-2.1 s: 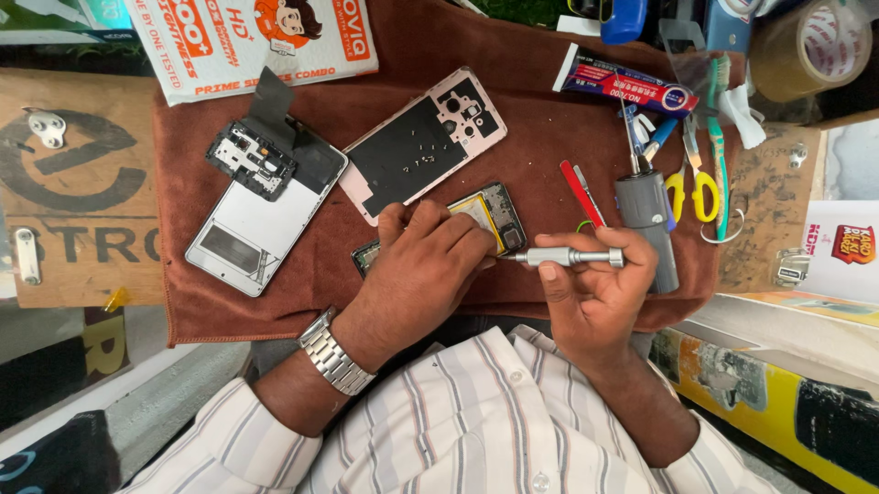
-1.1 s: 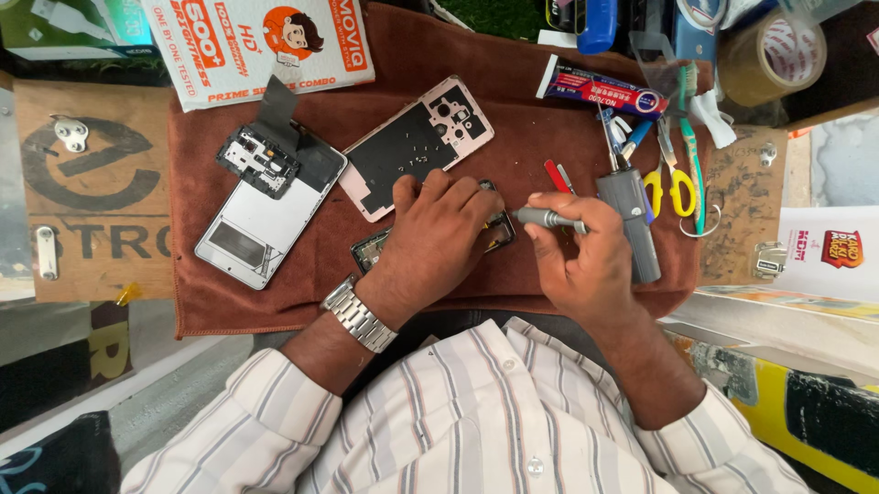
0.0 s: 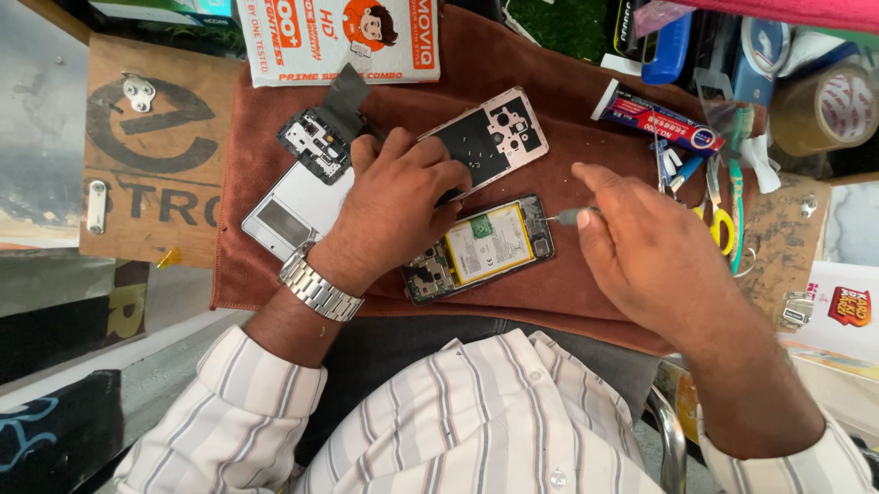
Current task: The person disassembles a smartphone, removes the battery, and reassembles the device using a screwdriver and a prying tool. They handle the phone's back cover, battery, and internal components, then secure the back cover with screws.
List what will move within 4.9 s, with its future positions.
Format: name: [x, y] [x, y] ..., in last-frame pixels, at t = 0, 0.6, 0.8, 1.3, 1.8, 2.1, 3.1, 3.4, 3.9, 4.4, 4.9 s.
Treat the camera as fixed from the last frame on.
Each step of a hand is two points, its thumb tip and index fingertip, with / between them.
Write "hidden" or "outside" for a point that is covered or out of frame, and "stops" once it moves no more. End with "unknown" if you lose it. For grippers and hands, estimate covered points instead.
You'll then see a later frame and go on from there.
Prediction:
silver precision screwdriver: [574, 217] [571, 216] [568, 214] [566, 215] [575, 220] [579, 224] [566, 233] [548, 238] [559, 238] stops
left hand: [452, 209]/[459, 192] [460, 201]/[463, 199] [463, 206]/[465, 198] [478, 195]/[468, 188] [514, 227]/[518, 216] [517, 229]/[517, 218] [530, 258]/[527, 229] [529, 254]/[528, 222] [432, 153]/[430, 147] [446, 162]/[446, 159] [465, 165]/[451, 158]
right hand: [584, 216]/[576, 174] [572, 221]/[566, 175] [573, 218]/[567, 174] [569, 211]/[573, 176] [574, 216]/[579, 189] [578, 218]/[588, 194] [568, 244]/[561, 217] [563, 251]/[548, 222] [569, 250]/[558, 207] [561, 247]/[559, 202] [561, 246]/[558, 187]

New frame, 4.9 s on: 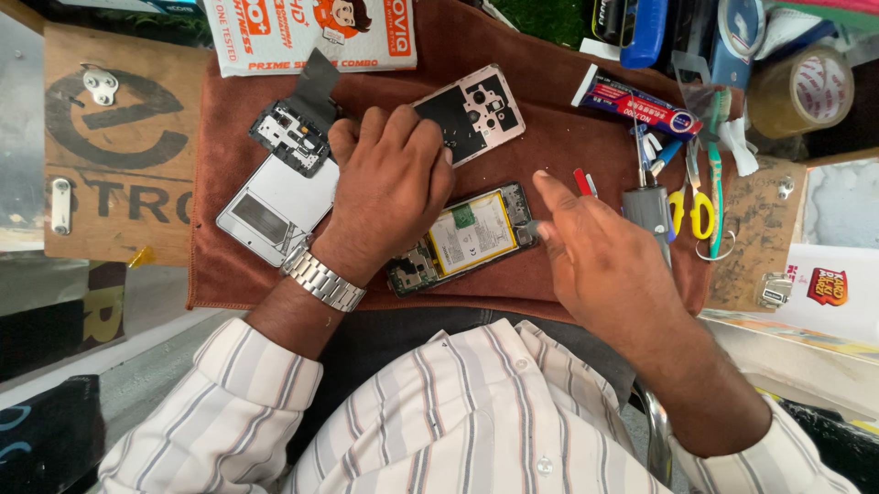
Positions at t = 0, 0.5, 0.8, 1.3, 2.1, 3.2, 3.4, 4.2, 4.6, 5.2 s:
silver precision screwdriver: [541, 228] [561, 220] [561, 205] [551, 191] [531, 183] [528, 181] [536, 179] hidden hidden [548, 178]
left hand: [447, 156]/[431, 148] [485, 203]/[485, 198] [497, 214]/[494, 207] [497, 202]/[495, 192] [492, 202]/[501, 182] [436, 156]/[433, 150] [436, 156]/[433, 153] [484, 175]/[468, 169] [487, 184]/[488, 177] [497, 196]/[498, 186]
right hand: [544, 235]/[540, 176] [555, 220]/[554, 170] [562, 199]/[573, 156] [558, 203]/[549, 155] [531, 194]/[523, 155] [533, 188]/[515, 133] [522, 185]/[520, 130] [524, 183]/[524, 127] [525, 183]/[524, 120] [530, 181]/[530, 133]

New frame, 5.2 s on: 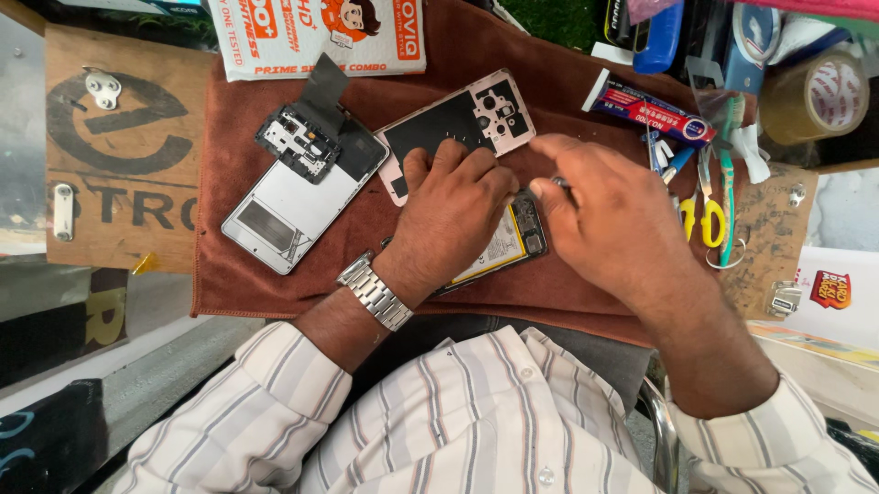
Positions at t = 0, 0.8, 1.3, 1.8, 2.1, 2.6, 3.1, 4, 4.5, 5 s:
silver precision screwdriver: [556, 182] [565, 188] [553, 192] [548, 191] [548, 190] [548, 193] [563, 186] [564, 185] [575, 198] [559, 208]
left hand: [503, 200]/[505, 190] [511, 213]/[523, 187] [513, 217]/[523, 185] [477, 154]/[469, 148] [463, 127]/[443, 124] [485, 166]/[479, 167] [503, 180]/[484, 180] [503, 202]/[501, 197] [511, 207]/[510, 198] [509, 222]/[511, 211]
right hand: [538, 185]/[539, 137] [573, 200]/[560, 158] [569, 208]/[539, 173] [560, 196]/[547, 153] [558, 191]/[550, 147] [553, 201]/[539, 159] [550, 187]/[550, 140] [552, 190]/[555, 146] [563, 198]/[575, 163] [563, 223]/[546, 186]

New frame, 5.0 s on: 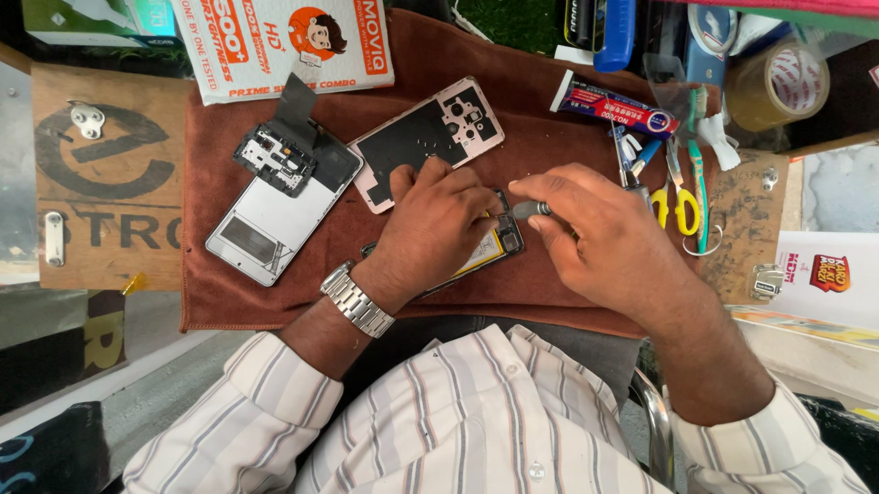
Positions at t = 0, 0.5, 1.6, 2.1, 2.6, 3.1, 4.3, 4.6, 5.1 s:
silver precision screwdriver: [532, 209] [524, 214] hidden hidden [518, 220] hidden [550, 219] [552, 217] [559, 220]
left hand: [490, 225]/[491, 214] [488, 247]/[491, 213] [416, 150]/[420, 124] [440, 159]/[434, 151] [434, 157]/[432, 150] [482, 176]/[461, 160] [498, 230]/[492, 220] stops
right hand: [538, 223]/[517, 188] [536, 229]/[513, 201] [515, 223]/[506, 185] [513, 235]/[501, 177] [505, 224]/[505, 178] [516, 223]/[510, 164] [546, 213]/[553, 185] [550, 218]/[553, 188] [561, 230]/[560, 199]

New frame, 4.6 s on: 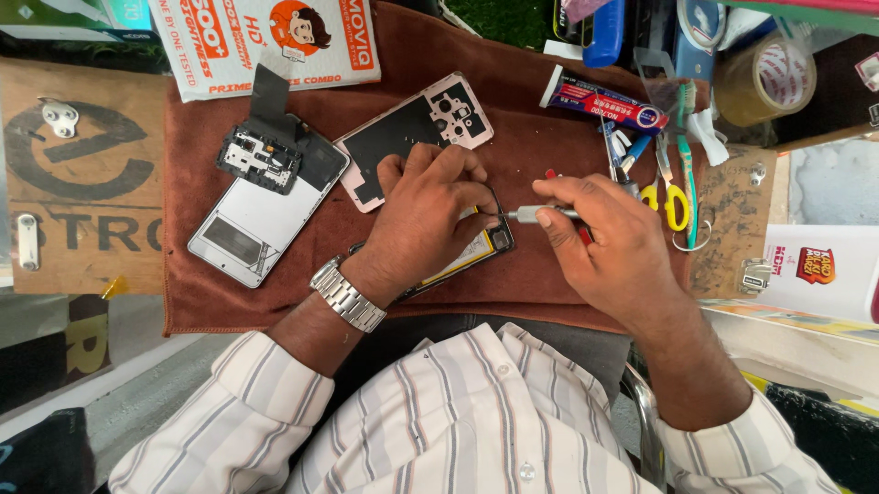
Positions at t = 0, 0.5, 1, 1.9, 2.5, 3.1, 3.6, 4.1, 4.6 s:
silver precision screwdriver: [543, 214] [549, 217] [545, 222] [524, 222] [539, 219] [524, 220] stops
left hand: [491, 227]/[485, 217] [493, 227]/[486, 218] [498, 246]/[506, 228] [449, 213]/[435, 202] [436, 173]/[425, 166] [404, 196]/[393, 165] [399, 330]/[362, 234] [396, 322]/[361, 228] [398, 321]/[364, 227]
right hand: [540, 214]/[542, 185] [551, 227]/[549, 195] [548, 230]/[540, 200] [527, 223]/[524, 186] [528, 220]/[531, 179] [532, 232]/[517, 190] [524, 225]/[515, 189] [526, 203]/[530, 188] [526, 233]/[523, 195]

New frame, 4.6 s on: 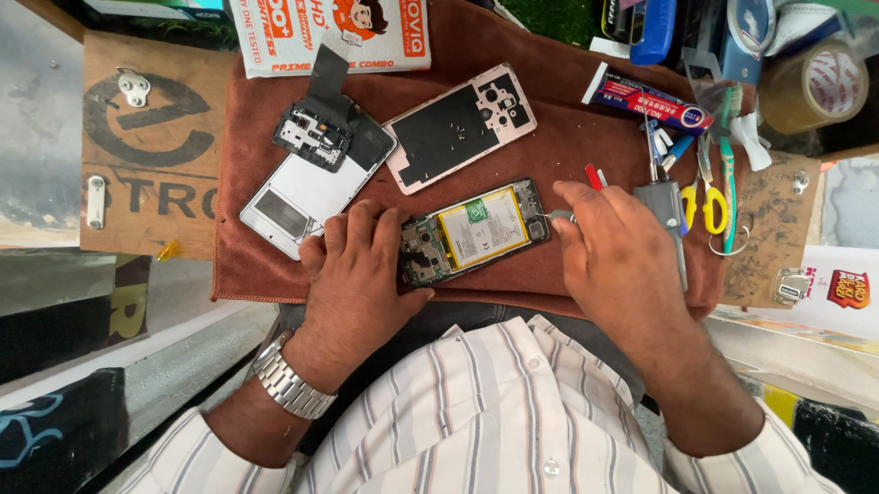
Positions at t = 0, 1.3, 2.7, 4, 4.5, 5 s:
silver precision screwdriver: [560, 215] [599, 208] stops
opened smartphone with yellow-edged battery: [474, 232] [497, 245] [499, 246] hidden [476, 193] [502, 212]
blue-handled prying tool: hidden hidden [681, 211] outside outside [739, 435]
left hand: [425, 306]/[398, 211] [457, 286]/[432, 193] [467, 283]/[449, 201] unknown
right hand: [561, 225]/[561, 186] [553, 241]/[577, 194] [709, 238]/[705, 230] outside outside [712, 375]/[733, 352]

